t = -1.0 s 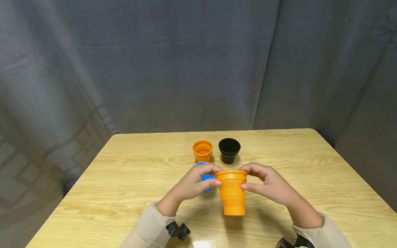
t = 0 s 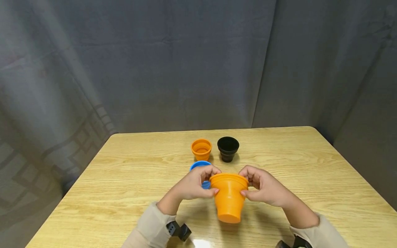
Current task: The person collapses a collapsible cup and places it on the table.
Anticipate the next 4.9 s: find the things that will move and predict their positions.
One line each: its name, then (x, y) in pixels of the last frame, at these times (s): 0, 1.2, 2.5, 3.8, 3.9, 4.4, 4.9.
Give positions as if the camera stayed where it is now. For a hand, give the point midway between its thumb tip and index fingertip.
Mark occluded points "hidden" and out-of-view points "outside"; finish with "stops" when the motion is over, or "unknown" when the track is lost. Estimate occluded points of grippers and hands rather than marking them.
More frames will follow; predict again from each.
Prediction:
orange collapsible cup: (230, 197) (227, 181) (227, 188) (226, 187) (226, 186) (225, 190) (225, 184)
left hand: (223, 187) (224, 175) (220, 184) (223, 186) (223, 185) (224, 188) (222, 182)
right hand: (243, 190) (236, 180) (238, 184) (235, 188) (234, 187) (233, 189) (233, 183)

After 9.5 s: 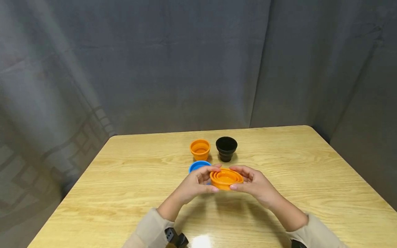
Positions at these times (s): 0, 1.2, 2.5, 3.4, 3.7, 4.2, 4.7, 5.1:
orange collapsible cup: (226, 179) (232, 175) (266, 177) (272, 187) stops
blue collapsible cup: (201, 174) (201, 174) (201, 174) (201, 175) (201, 174) (201, 174) (206, 176) (216, 181)
left hand: (222, 181) (218, 174) (194, 169) (196, 172) (198, 172) (201, 172) (207, 173) (216, 175)
right hand: (233, 178) (235, 177) (271, 177) (275, 189) (276, 191) (278, 187) (259, 175) (229, 180)

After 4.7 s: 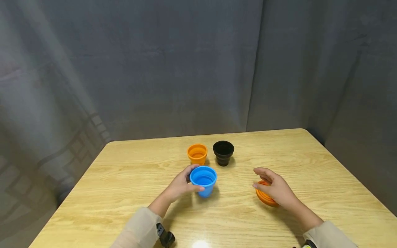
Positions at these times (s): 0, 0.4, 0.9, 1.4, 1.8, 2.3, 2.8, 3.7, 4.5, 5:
blue collapsible cup: (203, 180) (214, 185) (221, 192) (223, 199) (223, 201) (222, 203) (221, 197) (221, 188) stops
left hand: (204, 177) (214, 179) (218, 183) (216, 188) (216, 192) (216, 194) (214, 192) (216, 184) stops
right hand: (257, 178) (227, 184) (234, 192) (234, 190) (234, 193) (234, 197) (232, 195) (230, 188) stops

